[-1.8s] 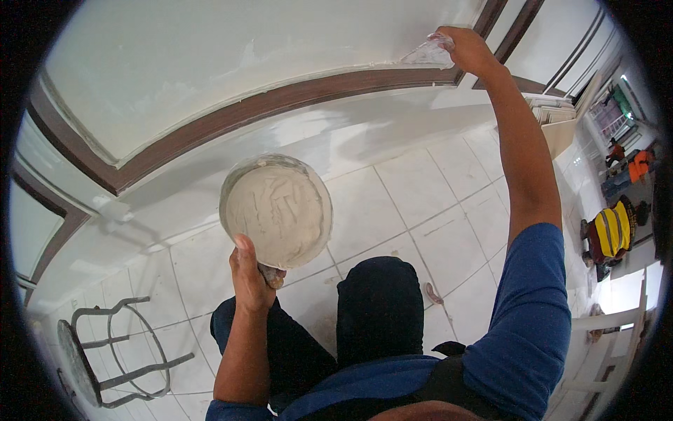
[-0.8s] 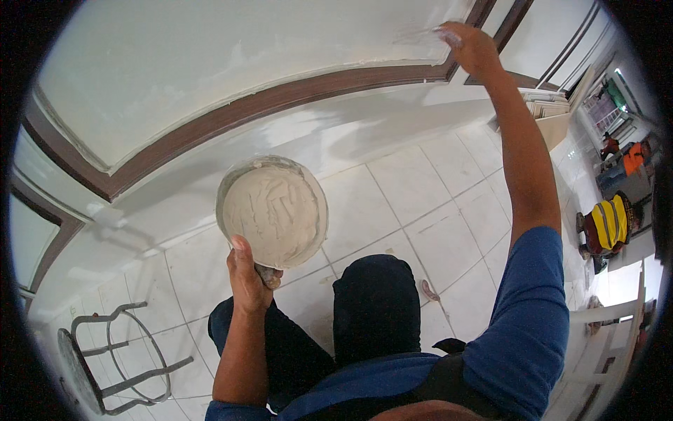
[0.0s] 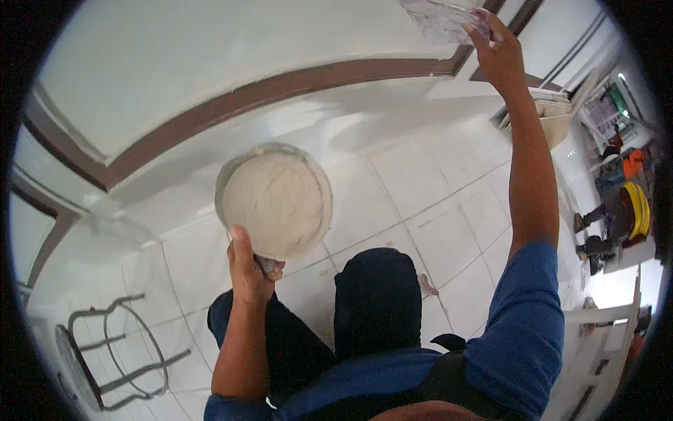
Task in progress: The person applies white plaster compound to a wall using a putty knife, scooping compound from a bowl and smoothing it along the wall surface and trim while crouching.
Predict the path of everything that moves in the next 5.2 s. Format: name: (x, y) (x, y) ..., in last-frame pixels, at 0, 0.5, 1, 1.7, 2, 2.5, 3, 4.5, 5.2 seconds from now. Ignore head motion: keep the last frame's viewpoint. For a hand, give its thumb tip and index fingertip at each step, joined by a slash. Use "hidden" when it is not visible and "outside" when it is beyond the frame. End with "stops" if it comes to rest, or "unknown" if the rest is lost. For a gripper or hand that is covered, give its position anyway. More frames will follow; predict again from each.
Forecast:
wide red plastic putty scraper: (444, 21) (348, 161) (311, 207) (358, 107) (465, 58) (447, 43) (437, 38) (431, 47) (446, 38)
left hand: (228, 226)/(263, 219) (250, 233)/(268, 226) (282, 240)/(272, 223) (227, 229)/(266, 223) stops
right hand: (467, 28)/(470, 19) (378, 149)/(357, 135) (347, 199)/(328, 192) (410, 128)/(393, 114) (486, 65)/(477, 53) (466, 46)/(452, 36) (452, 37)/(446, 36) (450, 45)/(442, 37) (469, 46)/(459, 31)

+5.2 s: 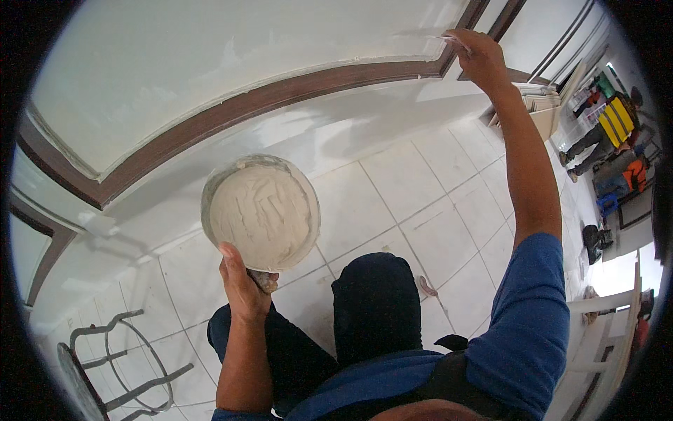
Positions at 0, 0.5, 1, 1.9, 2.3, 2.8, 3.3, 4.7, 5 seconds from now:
wide red plastic putty scraper: (431, 38) (418, 44) (413, 43) (418, 38) (377, 41) (377, 36) (412, 39) (442, 17) (330, 131)
left hand: (218, 245)/(257, 234) (212, 247)/(247, 229) (216, 245)/(254, 230) (217, 244)/(257, 232) (213, 245)/(252, 231) (209, 249)/(252, 233) (215, 245)/(255, 235) (215, 238)/(257, 230) (205, 235)/(250, 214)
right hand: (455, 45)/(444, 30) (434, 37)/(428, 25) (430, 33)/(421, 19) (435, 39)/(432, 26) (401, 41)/(394, 27) (413, 34)/(398, 28) (432, 31)/(425, 20) (460, 17)/(459, 9) (359, 113)/(354, 86)

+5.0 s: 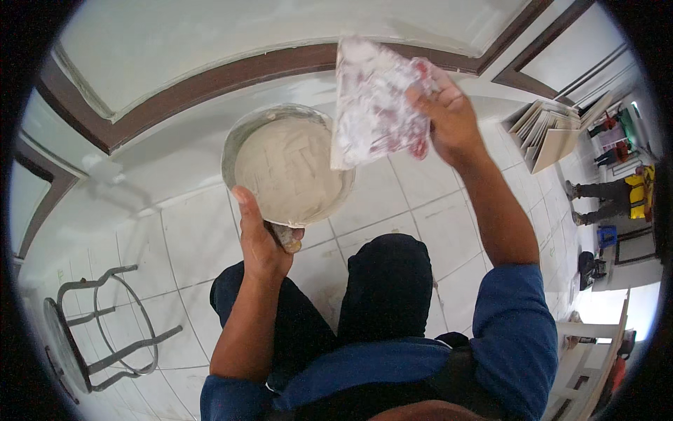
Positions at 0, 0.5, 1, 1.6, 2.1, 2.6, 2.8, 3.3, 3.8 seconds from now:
bowl of white plaster compound: (286, 165) (279, 160) (285, 163) (284, 164) (281, 164) (275, 165) (268, 167) (261, 169) (248, 169)
wide red plastic putty scraper: (379, 103) (374, 146) (487, 69) (513, 53) (506, 48) (503, 46) (500, 42) (469, 33) (389, 14)
left hand: (233, 186)/(279, 173) (221, 186)/(267, 166) (225, 189)/(266, 167) (222, 196)/(263, 171) (224, 192)/(262, 169) (214, 195)/(257, 171) (207, 203)/(249, 174) (195, 208)/(242, 179) (195, 206)/(235, 184)
right hand: (412, 92)/(409, 66) (425, 157)/(402, 123) (487, 102)/(490, 100) (503, 71)/(511, 71) (494, 63)/(498, 65) (491, 58)/(492, 61) (489, 57)/(490, 60) (456, 47)/(454, 54) (382, 47)/(386, 56)

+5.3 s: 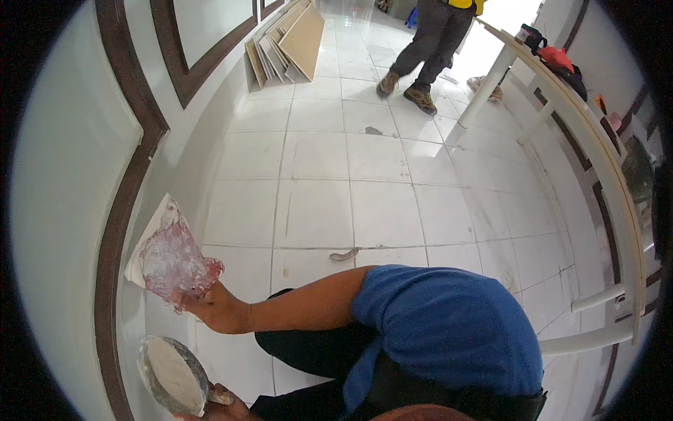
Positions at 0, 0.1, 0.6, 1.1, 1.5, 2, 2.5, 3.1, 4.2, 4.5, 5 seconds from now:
bowl of white plaster compound: (173, 376) (172, 375) (188, 397) (209, 399) (208, 400) (207, 400) (206, 401) (207, 402) (206, 403) (207, 399) (206, 405)
wide red plastic putty scraper: (170, 258) (170, 258) (177, 223) (171, 102) (154, 106) (145, 106) (96, 192) (150, 99) (129, 109) (92, 193) (129, 274)
left hand: (190, 392)/(155, 384) (196, 391)/(154, 382) outside/(189, 411) outside/(208, 410) outside/(207, 406) outside/(206, 406) outside/(205, 406) outside/(208, 407) stops
right hand: (174, 296)/(168, 290) (173, 298)/(168, 293) (178, 256)/(178, 256) (172, 129)/(177, 128) (155, 130)/(162, 124) (148, 133)/(157, 127) (112, 224)/(112, 206) (156, 115)/(162, 109) (134, 131)/(141, 125) (107, 222)/(104, 206) (155, 288)/(147, 281)

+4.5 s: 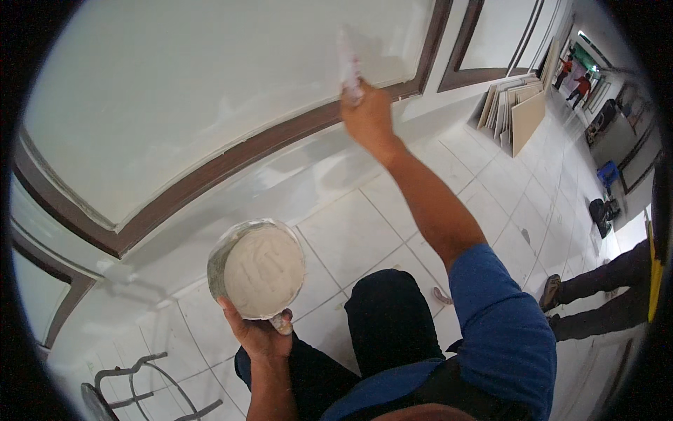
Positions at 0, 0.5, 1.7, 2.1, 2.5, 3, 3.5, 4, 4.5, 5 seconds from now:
bowl of white plaster compound: (257, 269) (249, 272) (246, 271) (247, 269) (266, 266) (274, 271) (266, 268) (256, 270) stops
wide red plastic putty scraper: (349, 63) (341, 135) (311, 257) (329, 208) (331, 177) (301, 238) (316, 204) (442, 76) (433, 64) (428, 59)
left hand: (217, 299)/(244, 271) (214, 304)/(245, 275) (224, 316)/(243, 279) (221, 313)/(238, 278) (235, 296)/(254, 275) (234, 293)/(260, 271) (232, 291)/(262, 272) (215, 295)/(242, 273) stops
right hand: (342, 91)/(346, 80) (351, 164)/(345, 154) (338, 253)/(317, 249) (358, 215)/(337, 203) (360, 187)/(356, 173) (323, 224)/(313, 215) (339, 207)/(328, 203) (437, 86)/(436, 84) (425, 76)/(432, 72) (417, 73)/(424, 67)

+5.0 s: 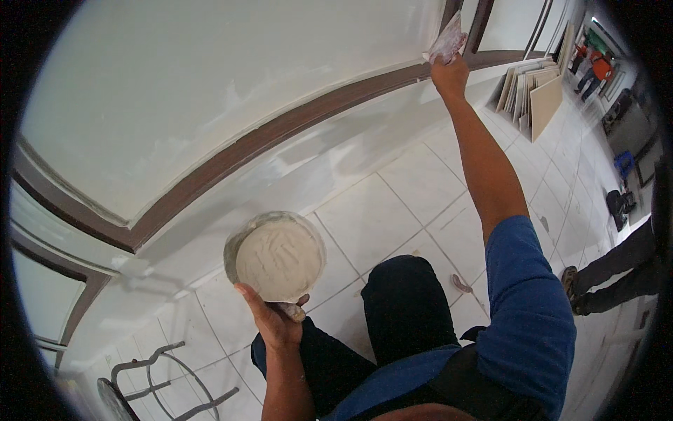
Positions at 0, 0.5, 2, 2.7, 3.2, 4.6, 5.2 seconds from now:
bowl of white plaster compound: (274, 257) (275, 258) (273, 255) (273, 257) (268, 262) (265, 267) (264, 266)
wide red plastic putty scraper: (448, 40) (420, 40) (449, 37) (437, 35) (361, 45) (456, 39) (448, 37)
left hand: (235, 288)/(263, 259) (231, 290)/(261, 260) (232, 283)/(259, 258) (230, 289)/(260, 261) (224, 300)/(255, 264) (226, 307)/(252, 271) (223, 303)/(250, 270)
right hand: (438, 54)/(445, 49) (408, 51)/(421, 38) (445, 55)/(446, 53) (431, 55)/(435, 60) (348, 79)/(349, 74) (450, 57)/(451, 57) (441, 55)/(444, 55)

